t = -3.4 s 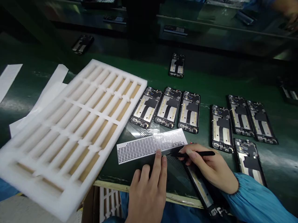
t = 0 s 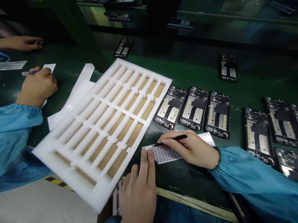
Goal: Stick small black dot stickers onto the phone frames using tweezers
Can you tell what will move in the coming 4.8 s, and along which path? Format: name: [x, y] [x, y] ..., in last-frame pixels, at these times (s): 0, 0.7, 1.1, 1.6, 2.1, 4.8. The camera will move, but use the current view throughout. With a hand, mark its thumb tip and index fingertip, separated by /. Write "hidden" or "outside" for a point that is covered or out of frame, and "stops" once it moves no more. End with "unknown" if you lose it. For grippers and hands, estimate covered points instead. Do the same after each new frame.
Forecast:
black tweezers: [170, 141] [221, 130] [172, 132] [172, 143] [182, 152] outside
left hand: [181, 173]/[190, 151] [180, 171]/[189, 149] [179, 173]/[189, 151] [181, 174]/[190, 154] [181, 175]/[191, 154] outside
right hand: [205, 140]/[199, 144] [263, 129]/[247, 148] [215, 129]/[210, 139] [206, 135]/[201, 143] [209, 144]/[201, 146] outside

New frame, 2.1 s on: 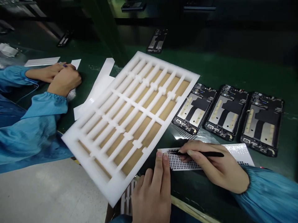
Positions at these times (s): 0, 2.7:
black tweezers: [198, 154] outside
left hand: [194, 177]/[206, 156] outside

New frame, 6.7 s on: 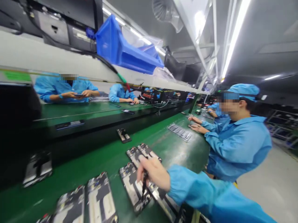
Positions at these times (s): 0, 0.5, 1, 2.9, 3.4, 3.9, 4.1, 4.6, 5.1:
black tweezers: [145, 181] hidden outside hidden outside hidden hidden hidden hidden
right hand: [177, 152]/[176, 174] outside outside unknown

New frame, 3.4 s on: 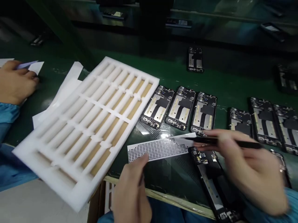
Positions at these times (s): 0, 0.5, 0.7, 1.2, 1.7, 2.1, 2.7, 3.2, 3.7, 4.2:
black tweezers: [223, 142] [181, 137] [182, 137] [207, 168] [204, 175] [201, 176] [160, 138] [164, 144] [166, 146] [167, 145]
black film piece: [141, 178] [148, 173] [151, 171] [158, 167] [159, 175] [163, 180] hidden hidden hidden hidden
left hand: [175, 174]/[187, 154] [178, 163]/[196, 142] [181, 161]/[197, 142] [203, 166]/[209, 156] [206, 175]/[214, 163] [200, 181]/[208, 159] [167, 173]/[176, 149] [163, 174]/[177, 149] stops
right hand: [251, 134]/[238, 138] [218, 132]/[212, 138] [217, 133]/[210, 138] [236, 158]/[224, 161] [232, 165]/[219, 163] [240, 158]/[226, 165] [192, 131]/[188, 138] [193, 140]/[186, 141] [195, 142]/[185, 141] [196, 141]/[186, 140]

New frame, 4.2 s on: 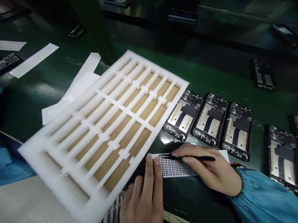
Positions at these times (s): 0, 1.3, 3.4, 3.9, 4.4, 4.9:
black tweezers: [190, 157] [188, 168] [247, 164] hidden hidden hidden
right hand: [225, 157]/[215, 155] [227, 169]/[212, 165] outside/[283, 181] unknown

